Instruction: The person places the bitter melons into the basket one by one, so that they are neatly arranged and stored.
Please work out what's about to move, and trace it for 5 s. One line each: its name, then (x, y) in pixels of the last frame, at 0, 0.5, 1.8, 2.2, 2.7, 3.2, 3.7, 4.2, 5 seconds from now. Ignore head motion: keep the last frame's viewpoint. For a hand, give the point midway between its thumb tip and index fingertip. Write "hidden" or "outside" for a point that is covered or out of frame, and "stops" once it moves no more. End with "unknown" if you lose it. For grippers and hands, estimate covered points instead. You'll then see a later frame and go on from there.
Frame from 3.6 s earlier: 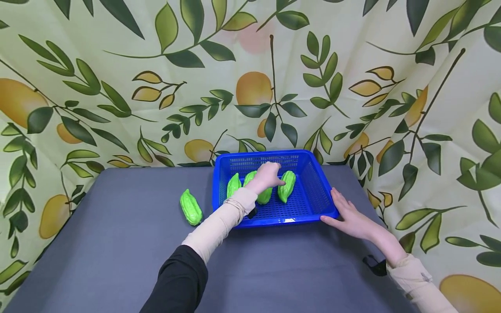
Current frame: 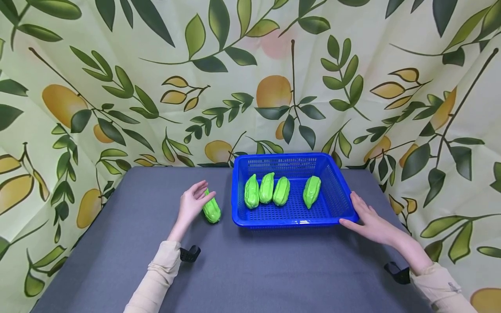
green bitter melon: (211, 208) (211, 208) (210, 204) (213, 203) (217, 201) (209, 193) (210, 184) (217, 172) (248, 155)
left hand: (210, 188) (200, 197) (211, 201) (216, 202) (216, 205) (208, 197) (209, 188) (216, 174) (243, 156)

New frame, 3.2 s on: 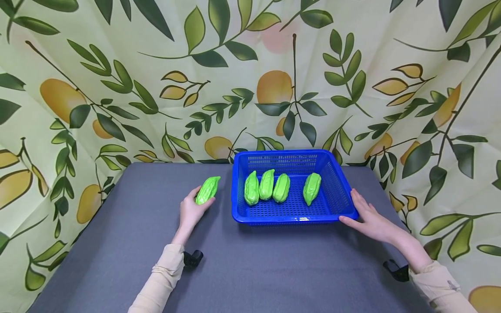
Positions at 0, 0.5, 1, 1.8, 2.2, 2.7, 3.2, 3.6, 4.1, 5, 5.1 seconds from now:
green bitter melon: (207, 190) (209, 181) (215, 168) (242, 150) (256, 142) (268, 132) (278, 127) (286, 123) (293, 134) (297, 153) (300, 154)
left hand: (208, 194) (209, 184) (216, 171) (243, 153) (258, 145) (270, 136) (280, 130) (289, 126) (294, 136) (299, 154) (301, 156)

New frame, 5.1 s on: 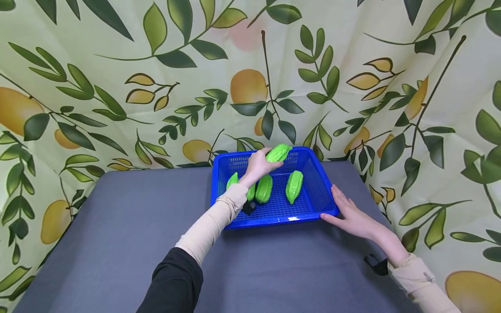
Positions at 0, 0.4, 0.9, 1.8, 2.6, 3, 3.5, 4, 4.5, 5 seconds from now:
green bitter melon: (278, 154) (283, 159) (281, 165) (282, 171) (282, 177) (283, 179) (282, 180) (279, 185) stops
left hand: (280, 155) (285, 160) (283, 167) (284, 173) (284, 180) (286, 182) (287, 181) (286, 179) (284, 171) (282, 166)

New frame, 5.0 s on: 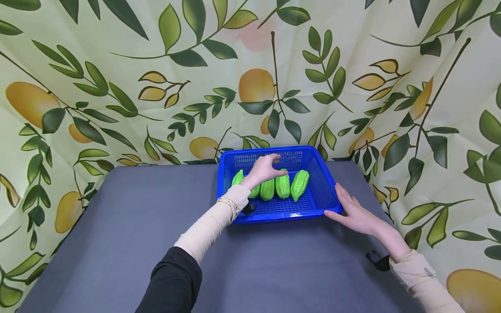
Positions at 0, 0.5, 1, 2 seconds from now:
left hand: (287, 164) (281, 155) (262, 149) (213, 151)

